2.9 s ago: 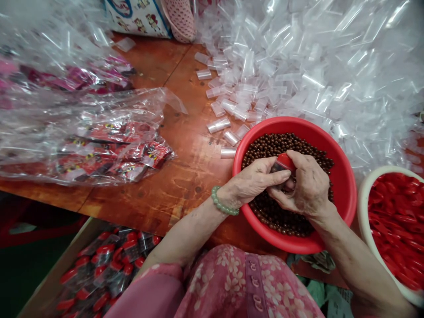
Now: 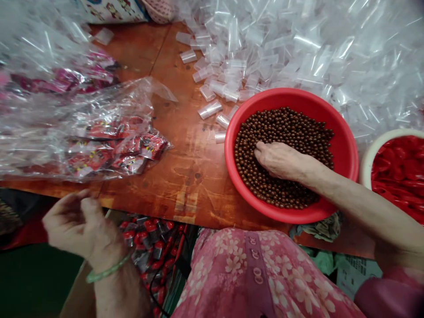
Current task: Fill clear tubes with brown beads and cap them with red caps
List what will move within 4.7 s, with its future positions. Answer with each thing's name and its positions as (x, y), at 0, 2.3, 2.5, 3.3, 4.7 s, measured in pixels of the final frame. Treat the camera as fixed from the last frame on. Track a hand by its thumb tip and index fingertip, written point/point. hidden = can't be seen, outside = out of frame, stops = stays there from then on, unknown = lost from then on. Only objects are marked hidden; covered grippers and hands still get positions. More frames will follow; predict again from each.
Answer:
clear plastic tube: hidden (265, 141) (268, 140) (273, 144) (271, 156)

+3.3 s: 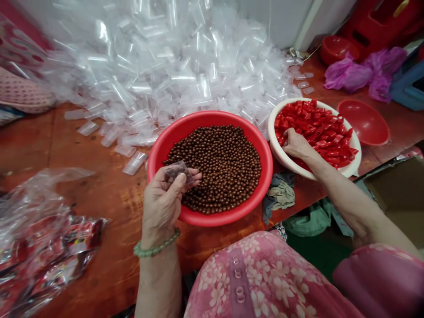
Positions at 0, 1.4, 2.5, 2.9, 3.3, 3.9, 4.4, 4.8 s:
clear plastic tube: (177, 173) (182, 183) (177, 187) (181, 188) (183, 187) (180, 189) (175, 184) (175, 184)
red cap: hidden (245, 148) (191, 178) (195, 170) (178, 176) (182, 179) (174, 176) (173, 176)
left hand: (189, 173)/(184, 169) (200, 179)/(189, 175) (196, 185)/(191, 180) (202, 187)/(193, 183) (201, 187)/(195, 185) (202, 187)/(198, 184) (186, 178)/(192, 189) (190, 177)/(196, 182)
right hand: (283, 149)/(283, 136) (257, 141)/(257, 142) (190, 187)/(182, 180) (189, 172)/(190, 169) (178, 182)/(167, 174) (180, 183)/(164, 181) (187, 195)/(157, 165) (183, 195)/(153, 171)

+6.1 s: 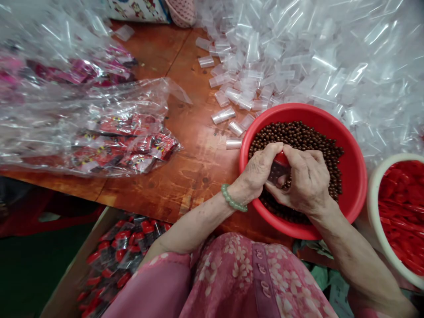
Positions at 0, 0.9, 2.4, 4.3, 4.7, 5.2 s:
clear plastic tube: (278, 173) (275, 170) (285, 181) hidden hidden hidden
red cap: (282, 158) (277, 153) (289, 165) hidden hidden hidden
left hand: (280, 145)/(280, 157) (265, 138)/(296, 151) (276, 141)/(308, 176) unknown
right hand: (262, 177)/(278, 144) (266, 186)/(281, 142) (274, 195)/(292, 157) (292, 167)/(295, 152) (284, 171)/(285, 165) (282, 172)/(280, 167)

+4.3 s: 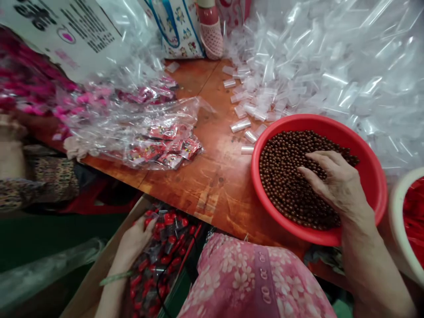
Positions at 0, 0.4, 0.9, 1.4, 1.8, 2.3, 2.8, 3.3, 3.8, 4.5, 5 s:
clear plastic tube: (238, 126) (238, 126) (237, 123) (293, 163) (294, 163) (295, 167) (295, 171) (317, 158) (309, 160) (307, 159) (307, 153)
clear plastic tube: (245, 123) (245, 123) (243, 120) (312, 162) (340, 153) (336, 159) (333, 164) (331, 168) (321, 169) (317, 170) (317, 169)
right hand: (301, 169)/(304, 156) (294, 174)/(296, 169) (292, 175)/(291, 170) (302, 171)/(297, 150) (327, 160)/(326, 143) (331, 168)/(323, 175) (307, 183)/(302, 177) (321, 179)/(315, 161) (315, 177)/(309, 165) (321, 167)/(319, 166) (327, 162)/(322, 163)

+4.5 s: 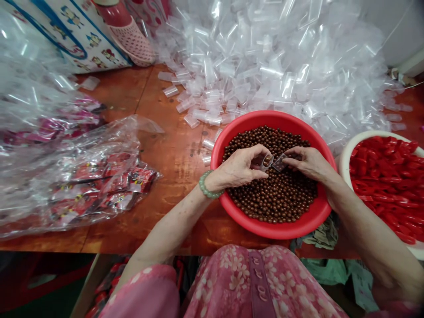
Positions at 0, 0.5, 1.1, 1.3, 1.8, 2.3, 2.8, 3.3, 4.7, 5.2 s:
clear plastic tube: (263, 162) (261, 157) (262, 161) (258, 156) (259, 159) (262, 155) (262, 157) (262, 168) (285, 195) (279, 192)
left hand: (269, 178)/(270, 162) (272, 169)/(273, 152) (276, 175)/(274, 160) (268, 168)/(266, 156) (270, 171)/(268, 161) (265, 172)/(268, 152) (263, 173)/(270, 153) (278, 179)/(277, 166) (299, 204)/(292, 188) (292, 211)/(289, 186)
right hand: (281, 160)/(281, 158) (286, 154)/(282, 155) (272, 152)/(263, 151) (274, 170)/(267, 158) (263, 168)/(271, 162) (273, 171)/(270, 153) (277, 170)/(272, 151) (279, 189)/(275, 137) (367, 181)/(366, 180) (394, 170)/(402, 160)

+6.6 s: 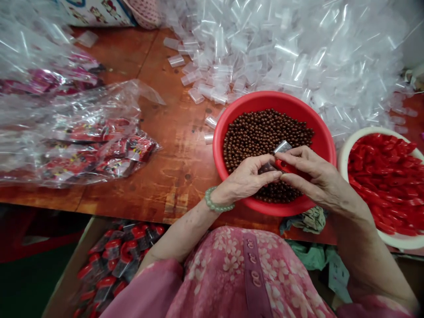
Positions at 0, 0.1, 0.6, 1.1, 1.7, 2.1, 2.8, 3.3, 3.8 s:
red cap: (284, 165) (282, 163) (275, 159) (274, 161) (276, 161) (272, 161) (276, 160) (273, 157) (268, 156)
left hand: (287, 175)/(282, 175) (285, 174)/(284, 174) (283, 174)/(285, 172) (279, 170)/(282, 172) (277, 172)/(283, 147) (275, 171)/(283, 152) (280, 165)/(285, 151) (277, 169)/(281, 147) (276, 166)/(285, 154)
right hand: (282, 175)/(271, 156) (282, 175)/(271, 154) (278, 165)/(274, 159) (278, 174)/(271, 157) (280, 167)/(279, 159) (274, 175)/(271, 162) (285, 169)/(296, 145) (255, 189)/(267, 140) (255, 176)/(262, 144)

